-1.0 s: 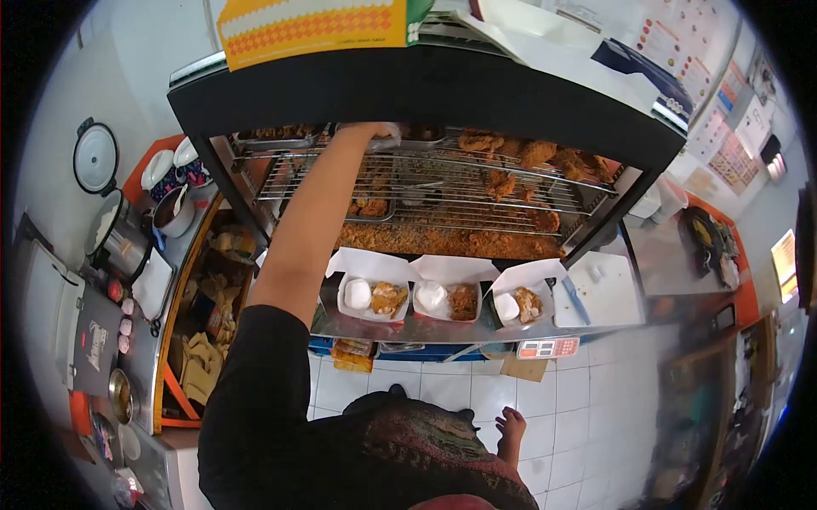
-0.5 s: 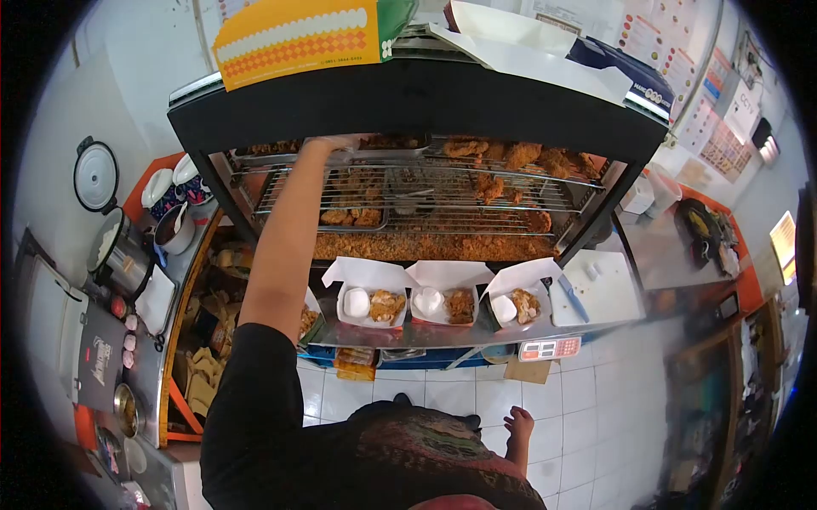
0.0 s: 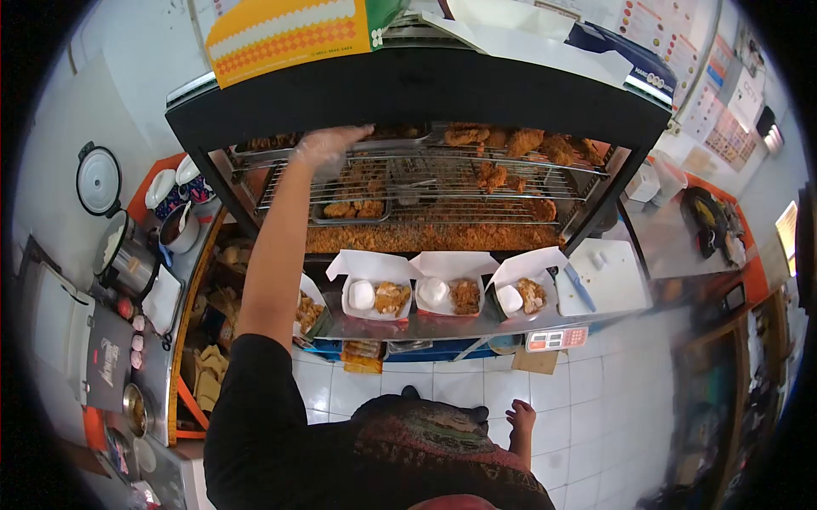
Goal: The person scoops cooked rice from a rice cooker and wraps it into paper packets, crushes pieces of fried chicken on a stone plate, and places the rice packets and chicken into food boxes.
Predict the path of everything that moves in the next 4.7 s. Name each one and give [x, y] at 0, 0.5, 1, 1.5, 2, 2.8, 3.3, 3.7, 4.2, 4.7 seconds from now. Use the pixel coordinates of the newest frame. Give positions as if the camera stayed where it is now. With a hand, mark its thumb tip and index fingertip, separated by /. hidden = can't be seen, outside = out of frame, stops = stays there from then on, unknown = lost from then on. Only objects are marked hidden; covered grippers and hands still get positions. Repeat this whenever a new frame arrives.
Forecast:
clear plastic glove: [327, 147] [332, 172] [276, 319] [343, 349] [390, 375] [393, 414] [459, 487] [470, 500] outside outside
left hand: [346, 144]/[351, 120] [363, 157]/[372, 136] [286, 299]/[281, 287] [367, 343]/[383, 326] [404, 357]/[430, 360] [396, 418]/[417, 389] [469, 496]/[480, 465] outside/[478, 483] outside outside
right hand: [515, 405]/[514, 400] [515, 401]/[515, 397] [508, 397]/[508, 394] [495, 375]/[495, 368] [444, 359]/[444, 354] [431, 393]/[429, 389] [481, 450]/[463, 433] [490, 462]/[476, 450] outside/[480, 506] outside

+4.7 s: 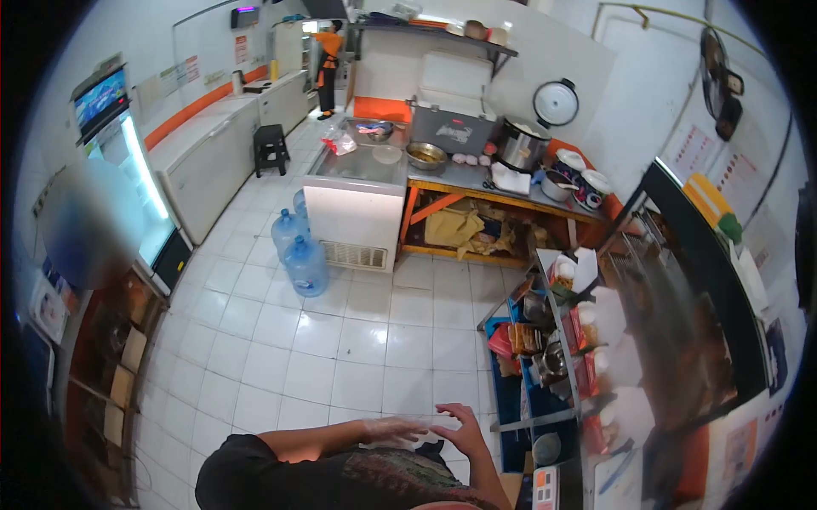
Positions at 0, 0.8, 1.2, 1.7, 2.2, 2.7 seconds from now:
clear plastic glove: [402, 428] [458, 466] [494, 474] [497, 456] [588, 480] [657, 440]
left hand: [418, 423]/[427, 427] [462, 454]/[459, 462] [479, 462]/[482, 469] [489, 465]/[498, 453] [543, 450]/[550, 442] [575, 419]/[568, 415]
right hand: [436, 422]/[438, 412] [478, 466]/[480, 456] [494, 475]/[496, 471] [500, 467]/[502, 459] [591, 486]/[592, 484] [650, 441]/[655, 439]

